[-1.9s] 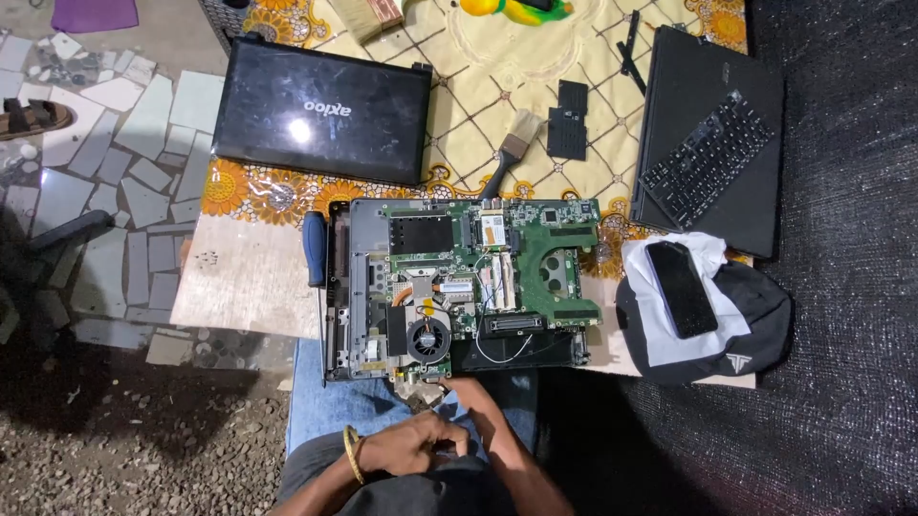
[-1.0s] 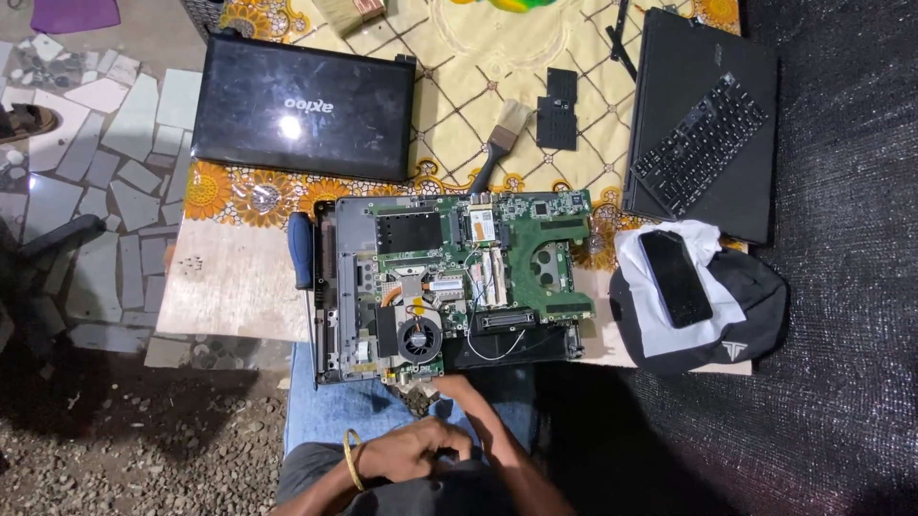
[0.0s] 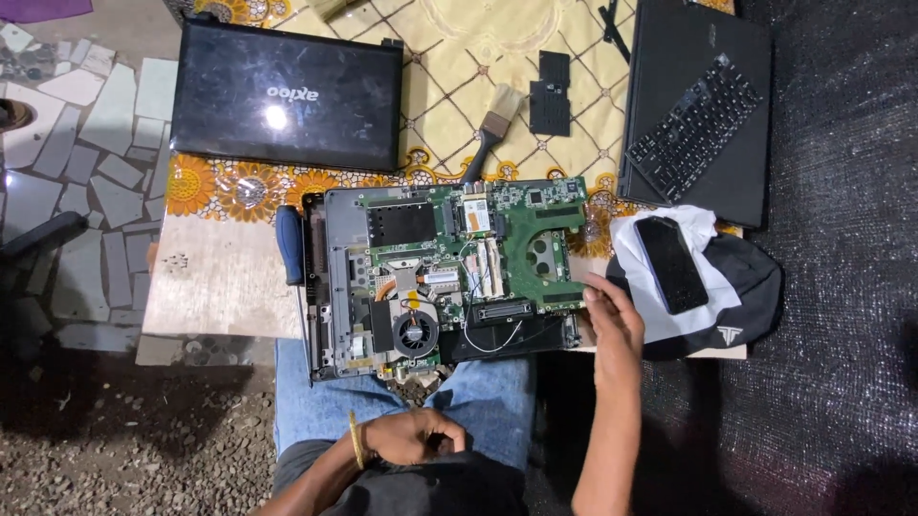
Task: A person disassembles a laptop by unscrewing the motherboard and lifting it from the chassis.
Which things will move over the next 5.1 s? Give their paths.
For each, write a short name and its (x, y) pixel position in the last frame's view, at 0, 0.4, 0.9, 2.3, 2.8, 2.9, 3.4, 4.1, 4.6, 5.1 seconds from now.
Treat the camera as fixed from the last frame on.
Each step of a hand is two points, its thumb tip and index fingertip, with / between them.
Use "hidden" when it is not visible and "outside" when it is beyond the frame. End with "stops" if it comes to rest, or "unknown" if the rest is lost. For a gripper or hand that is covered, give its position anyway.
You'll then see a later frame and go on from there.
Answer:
left hand: (429, 453)/(459, 462) (436, 453)/(459, 462) (435, 456)/(456, 462) (427, 461)/(462, 411) (447, 449)/(464, 395) (458, 454)/(465, 397) (443, 434)/(461, 388) (434, 440)/(474, 375) (430, 439)/(481, 403) (456, 416)/(465, 387)

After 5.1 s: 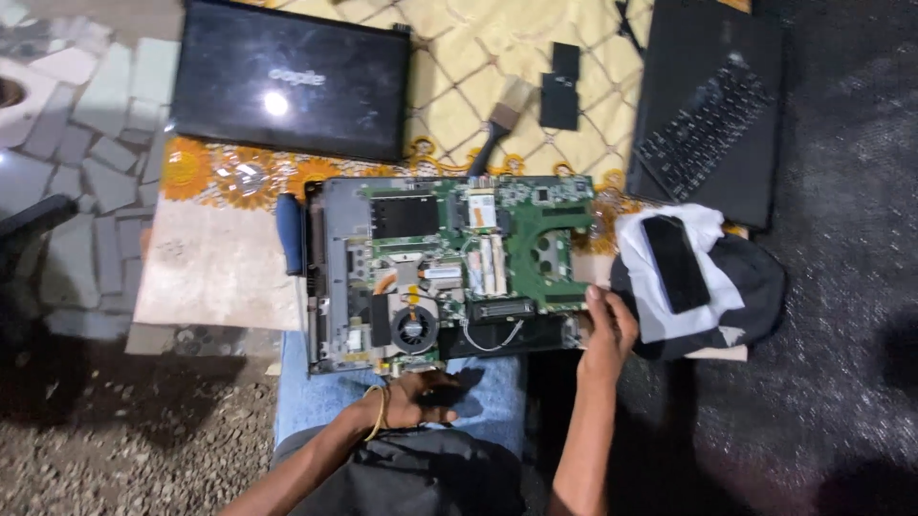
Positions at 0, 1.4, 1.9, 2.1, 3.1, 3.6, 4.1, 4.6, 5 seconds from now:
blue-handled screwdriver: (293, 261) (293, 261) (293, 261) (293, 261) (292, 245) (225, 242) (244, 487) (308, 430) (314, 428)
left hand: (455, 414)/(464, 385) (451, 411)/(461, 391) (452, 410)/(460, 392) (452, 410)/(460, 390) (311, 237)/(273, 224) (224, 230)/(204, 212) outside (324, 462)/(270, 457) (332, 456)/(278, 451)
right hand: (591, 291)/(591, 295) (574, 235)/(577, 229) (582, 234)/(583, 229) (608, 224)/(605, 224) (517, 329)/(506, 334) (496, 327)/(483, 334) (468, 310)/(460, 330) (470, 303)/(463, 319) (469, 303)/(462, 317)

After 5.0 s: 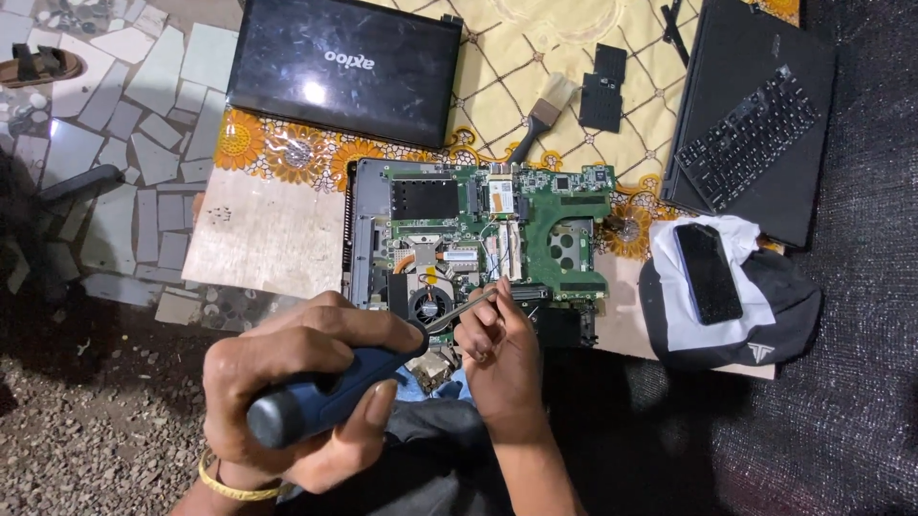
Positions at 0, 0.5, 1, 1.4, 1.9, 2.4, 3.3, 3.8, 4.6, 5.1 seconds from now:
blue-handled screwdriver: (359, 374) (354, 360) (345, 318) (353, 317) (394, 365) (386, 364) (371, 338) (399, 217) (402, 201) (451, 207)
left hand: (387, 389)/(335, 380) (379, 371)/(332, 346) (352, 308)/(284, 295) (364, 311)/(299, 303) (410, 383)/(350, 362) (408, 384)/(348, 359) (395, 347)/(334, 332) (448, 219)/(406, 194) (451, 204)/(410, 181) (484, 237)/(478, 193)
right hand: (501, 286)/(494, 299) (505, 285)/(497, 298) (510, 289)/(501, 293) (518, 287)/(505, 291) (523, 284)/(512, 294) (526, 281)/(512, 294) (536, 287)/(514, 289) (537, 311)/(523, 322) (539, 314)/(526, 323) (540, 294)/(525, 287)

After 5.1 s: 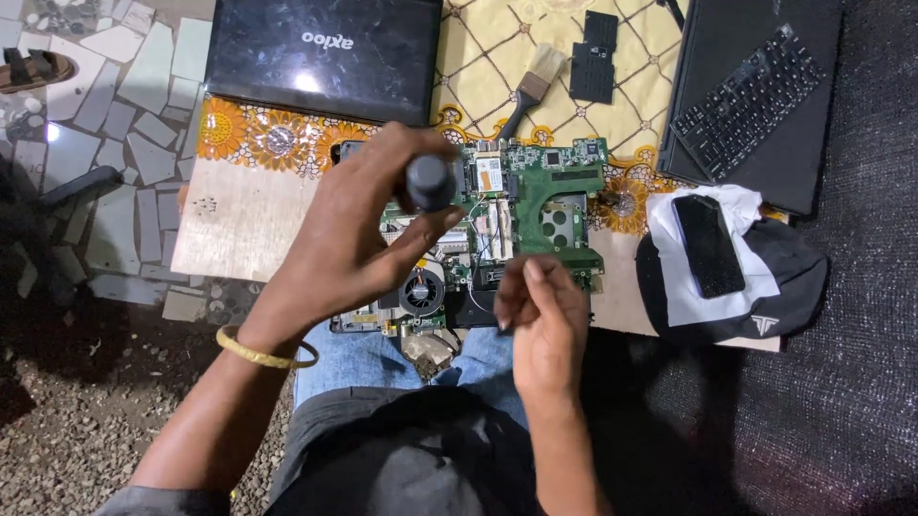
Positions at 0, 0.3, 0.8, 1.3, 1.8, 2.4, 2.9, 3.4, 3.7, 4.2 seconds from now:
blue-handled screwdriver: (430, 186) (453, 162) (451, 157) (463, 159) (472, 163) (438, 149) (436, 148) (392, 141) (366, 149) (366, 146)
left hand: (461, 214)/(453, 169) (461, 203)/(465, 145) (466, 198)/(474, 135) (468, 187)/(473, 131) (490, 190)/(474, 133) (469, 190)/(434, 119) (473, 193)/(423, 106) (443, 182)/(361, 92) (428, 189)/(337, 98) (435, 189)/(341, 95)
right hand: (529, 274)/(514, 268) (472, 191)/(475, 106) (458, 170)/(447, 117) (454, 169)/(457, 122) (466, 164)/(490, 128) (486, 201)/(482, 188) (467, 245)/(465, 229) (481, 244)/(474, 229) (498, 239)/(496, 239) (503, 242)/(496, 244)

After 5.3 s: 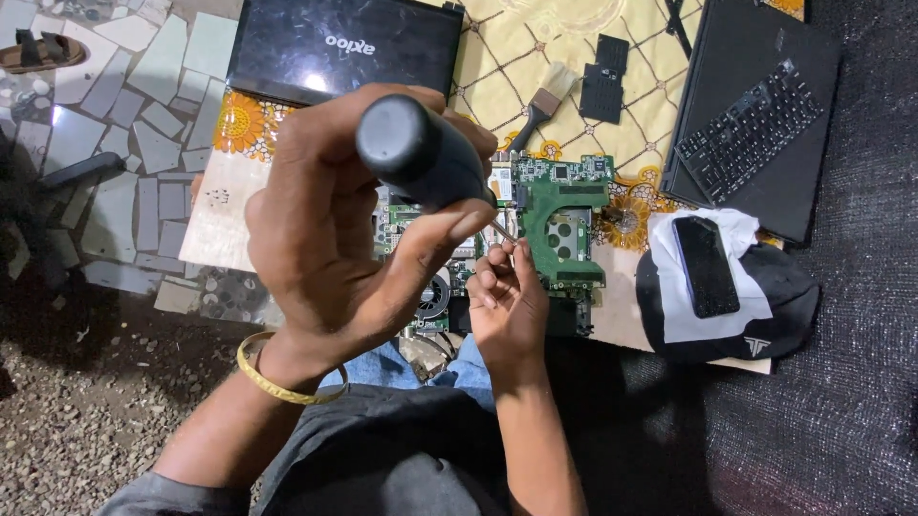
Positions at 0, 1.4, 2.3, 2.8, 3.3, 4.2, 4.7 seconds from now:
blue-handled screwdriver: (435, 165) (403, 150) (401, 147) (390, 135) (381, 130) (456, 204) (467, 207)
left hand: (483, 208)/(418, 113) (439, 173)/(373, 100) (437, 170)/(370, 96) (418, 154)/(357, 92) (397, 142)/(349, 86) (484, 246)/(456, 150) (487, 245)/(468, 156)
right hand: (522, 244)/(511, 252) (516, 253)/(507, 263) (517, 255)/(507, 266) (512, 262)/(504, 268) (511, 272)/(505, 275) (525, 259)/(514, 275) (528, 260)/(508, 280)

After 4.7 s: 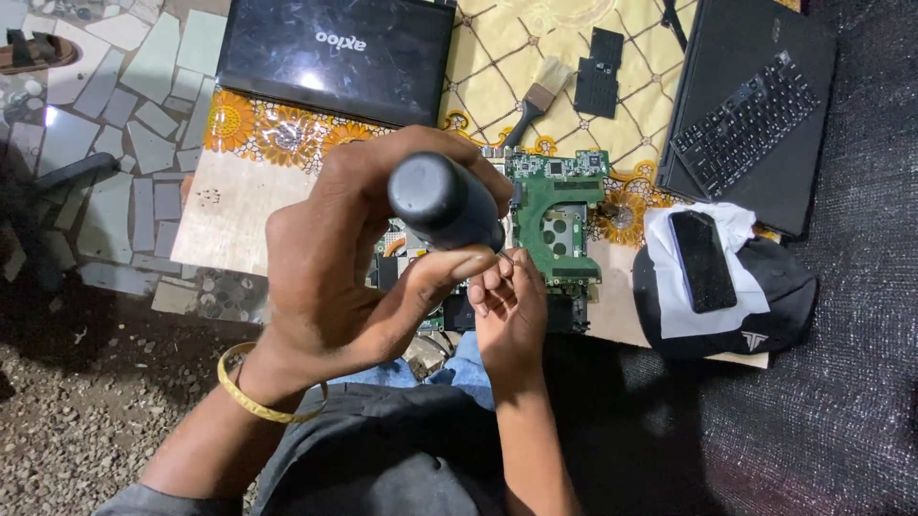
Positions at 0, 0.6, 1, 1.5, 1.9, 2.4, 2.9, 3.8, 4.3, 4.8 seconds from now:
blue-handled screwdriver: (452, 208) (447, 155) (448, 155) (445, 150) (445, 149) (462, 164) (456, 151) (474, 151) (468, 145) (478, 157)
left hand: (473, 246)/(451, 155) (476, 199)/(445, 123) (473, 188)/(446, 130) (471, 183)/(445, 126) (469, 181)/(444, 126) (467, 198)/(483, 129) (480, 180)/(450, 122) (494, 184)/(473, 130) (489, 183)/(484, 111) (483, 183)/(461, 117)
right hand: (522, 258)/(502, 278) (529, 268)/(502, 291) (538, 272)/(512, 297) (538, 275)/(513, 298) (538, 274)/(513, 297) (495, 236)/(525, 146) (448, 163)/(455, 116) (460, 152)/(457, 113) (478, 162)/(463, 99) (466, 178)/(475, 119)

